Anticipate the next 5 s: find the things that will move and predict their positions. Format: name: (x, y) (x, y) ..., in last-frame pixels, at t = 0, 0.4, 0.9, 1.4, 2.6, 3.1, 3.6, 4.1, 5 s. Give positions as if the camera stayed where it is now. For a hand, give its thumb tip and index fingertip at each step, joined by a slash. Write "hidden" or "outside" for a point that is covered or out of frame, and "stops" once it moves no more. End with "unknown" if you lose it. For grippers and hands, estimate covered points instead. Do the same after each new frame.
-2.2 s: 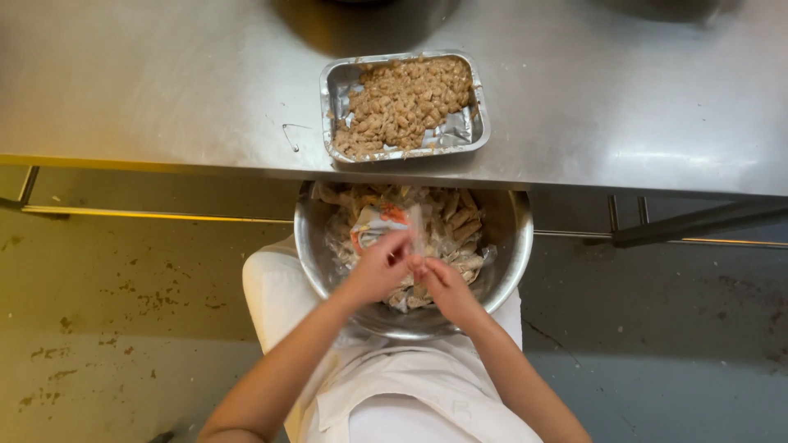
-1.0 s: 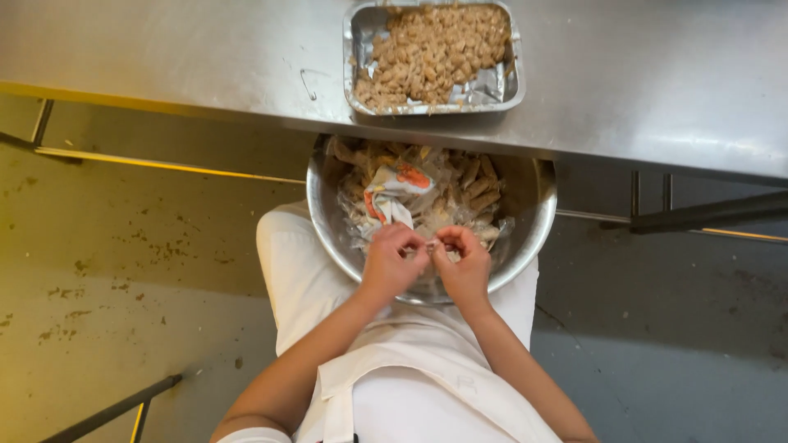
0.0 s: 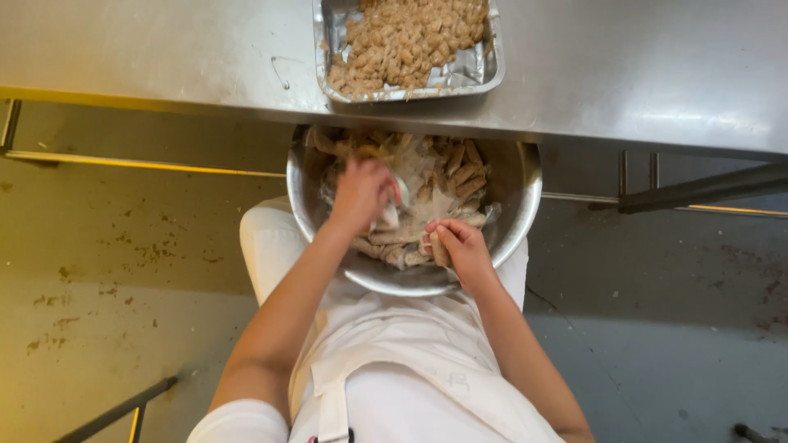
white cloth with orange print: (390, 199) (395, 227) (359, 185) stops
small sausage in clear casing: (438, 247) (404, 232) (405, 145) hidden hidden hidden hidden hidden hidden
small sausage in clear casing: hidden hidden hidden (451, 202) (420, 213) (419, 210) (430, 209) (431, 218) (419, 225)
left hand: (392, 187)/(389, 186) (389, 199)/(391, 199) (401, 156)/(409, 126) (456, 224)/(451, 205) (423, 197)/(436, 210) (295, 94)/(285, 58) (407, 182)/(420, 176) (271, 56)/(268, 47) (415, 226)/(414, 211)
right hand: (438, 227)/(429, 227) (403, 232)/(398, 237) (462, 211)/(458, 185) (464, 198)/(466, 193) (427, 225)/(416, 220) (428, 225)/(423, 241) (449, 188)/(438, 189) (446, 200)/(434, 209) (422, 222)/(422, 218)

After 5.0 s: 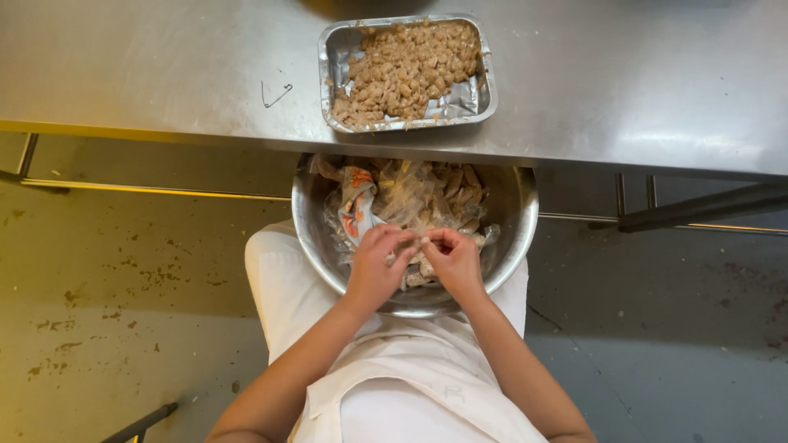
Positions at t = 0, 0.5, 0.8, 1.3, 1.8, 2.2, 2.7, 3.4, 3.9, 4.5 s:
white cloth with orange print: (357, 204) (357, 204) (357, 204) (381, 226) (394, 259) (386, 232) (350, 207) stops
small sausage in clear casing: (420, 247) (411, 268) (411, 267) (424, 275) (407, 264) (401, 244) hidden hidden hidden hidden
small sausage in clear casing: hidden hidden hidden hidden hidden hidden hidden (468, 285) (435, 279) (428, 270)
left hand: (415, 248)/(414, 234) (407, 265)/(407, 258) (405, 264)/(405, 261) (400, 251)/(399, 237) (408, 258)/(407, 250) (379, 227)/(381, 208) (427, 73)/(427, 14) (434, 238)/(435, 225) (421, 196)/(429, 211) (431, 259)/(426, 251)
right hand: (423, 244)/(422, 240) (412, 262)/(414, 252) (417, 266)/(409, 261) (422, 251)/(417, 248) (404, 261)/(402, 263) (420, 247)/(416, 253) (454, 260)/(456, 252) (471, 271)/(457, 246) (441, 252)/(437, 257) (431, 251)/(428, 262)

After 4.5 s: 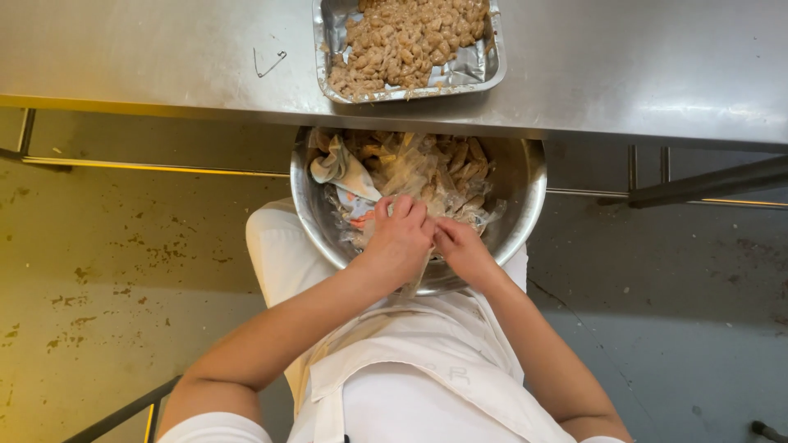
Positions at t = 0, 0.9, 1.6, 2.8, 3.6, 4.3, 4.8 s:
white cloth with orange print: (348, 181) (348, 181) (348, 181) (343, 179) (384, 209) (399, 226) (398, 240)
small sausage in clear casing: (428, 246) (426, 224) (417, 247) (414, 241) (415, 207) (422, 262) hidden
left hand: (431, 234)/(427, 226) (411, 213)/(393, 164) (414, 231)/(413, 219) (369, 209)/(368, 199) (403, 228)/(415, 178) (409, 254)/(422, 246) (409, 117)/(427, 111)
right hand: (432, 227)/(429, 237) (430, 209)/(432, 211) (422, 223)/(420, 219) (415, 219)/(405, 219) (429, 201)/(422, 188) (431, 272)/(427, 262) (435, 259)/(423, 257)

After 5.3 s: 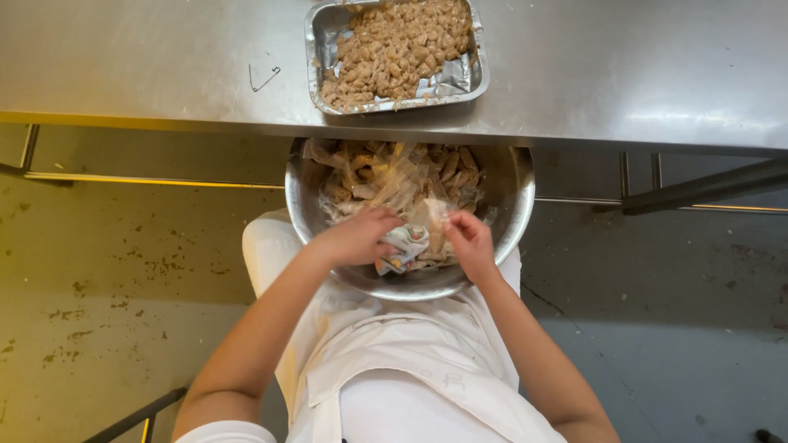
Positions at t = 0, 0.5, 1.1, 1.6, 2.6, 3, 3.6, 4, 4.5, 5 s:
white cloth with orange print: (401, 246) (382, 252) stops
small sausage in clear casing: (437, 221) (411, 228) (397, 215) (408, 212) (414, 231) (431, 214) (419, 235) (437, 213) (421, 221) (417, 226)
left hand: (397, 254)/(407, 225) (427, 195)/(432, 220) (283, 104)/(256, 70) (380, 186)/(395, 178) (408, 217)/(420, 193) (402, 198)/(402, 187) (408, 209)/(420, 220) (439, 217)/(434, 196) (416, 202)/(421, 216) (410, 228)/(410, 226)
right hand: (444, 225)/(444, 226) (421, 214)/(406, 207) (414, 233)/(407, 245) (423, 189)/(421, 187) (417, 211)/(406, 206) (447, 217)/(436, 226) (410, 215)/(419, 225) (429, 212)/(427, 213) (420, 221)/(420, 216) (419, 222)/(415, 213)

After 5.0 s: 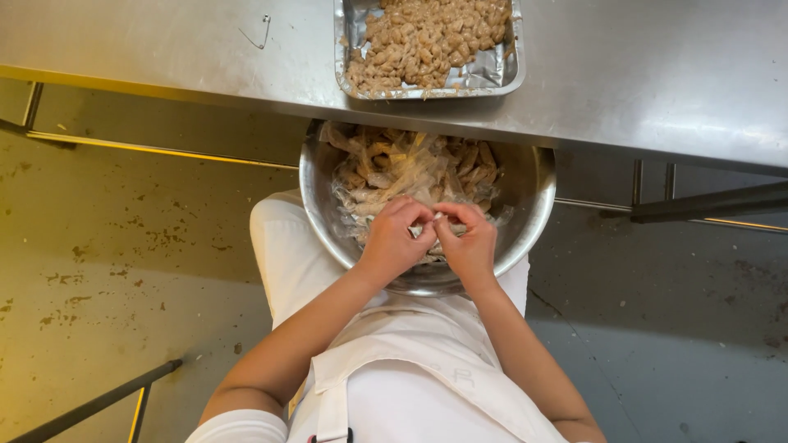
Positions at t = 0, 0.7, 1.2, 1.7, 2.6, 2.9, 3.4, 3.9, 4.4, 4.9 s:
white cloth with orange print: (407, 249) (407, 249) (432, 223) (383, 219) (351, 204) stops
small sausage in clear casing: (437, 221) (434, 243) (430, 244) (400, 243) hidden hidden hidden hidden hidden hidden
small sausage in clear casing: hidden hidden hidden hidden hidden hidden (419, 172) (409, 230) (403, 250) (408, 241)
left hand: (430, 224)/(431, 221) (432, 211)/(430, 208) (430, 244)/(426, 227) (362, 212)/(361, 199) (446, 236)/(454, 204) (415, 232)/(423, 216) (393, 223)/(399, 203) (404, 173)/(421, 190) (341, 166)/(347, 157) (404, 242)/(398, 232)
right hand: (439, 218)/(436, 208) (437, 227)/(431, 219) (431, 237)/(428, 232) (404, 240)/(397, 242) (462, 205)/(450, 211) (483, 200)/(485, 189) (419, 154)/(418, 157) (419, 204)/(410, 187) (403, 230)/(394, 238) (407, 236)/(405, 236)

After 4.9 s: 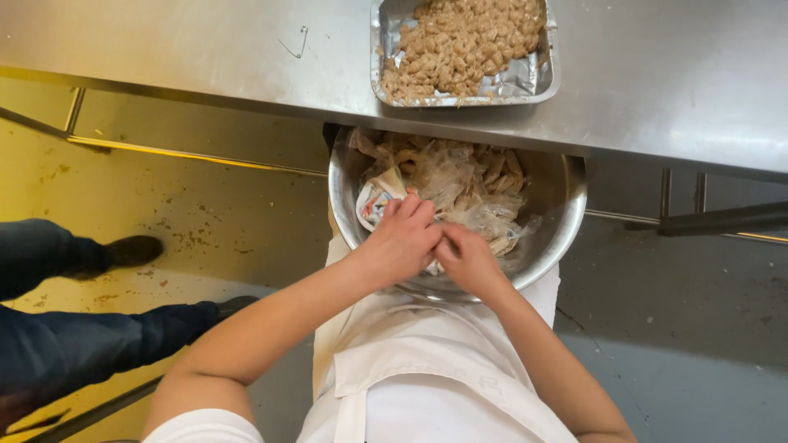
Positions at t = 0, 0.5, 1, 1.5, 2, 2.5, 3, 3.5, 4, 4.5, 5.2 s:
white cloth with orange print: (379, 201) (379, 201) (379, 201) (379, 201) (379, 201) (387, 194) (439, 215) (453, 209) stops
small sausage in clear casing: (437, 246) (509, 215) (422, 208) (439, 243) (434, 255) (450, 259) (438, 241) hidden hidden hidden hidden
small sausage in clear casing: hidden hidden hidden hidden hidden hidden hidden hidden hidden (490, 219) (478, 254)
left hand: (433, 247)/(428, 236) (380, 114)/(410, 67) (428, 227)/(438, 233) (432, 236)/(434, 234) (430, 256)/(430, 249) (412, 222)/(411, 210) (429, 206)/(429, 220) (453, 223)/(463, 213) (484, 224)/(493, 204) (487, 208)/(485, 208) (468, 164)/(469, 167)
right hand: (436, 240)/(433, 241) (510, 230)/(498, 235) (447, 201)/(442, 202) (441, 236)/(438, 235) (433, 257)/(436, 248) (453, 235)/(444, 231) (439, 236)/(432, 239) (520, 204)/(533, 191) (498, 201)/(493, 202) (503, 204)/(497, 204) (488, 230)/(478, 237)

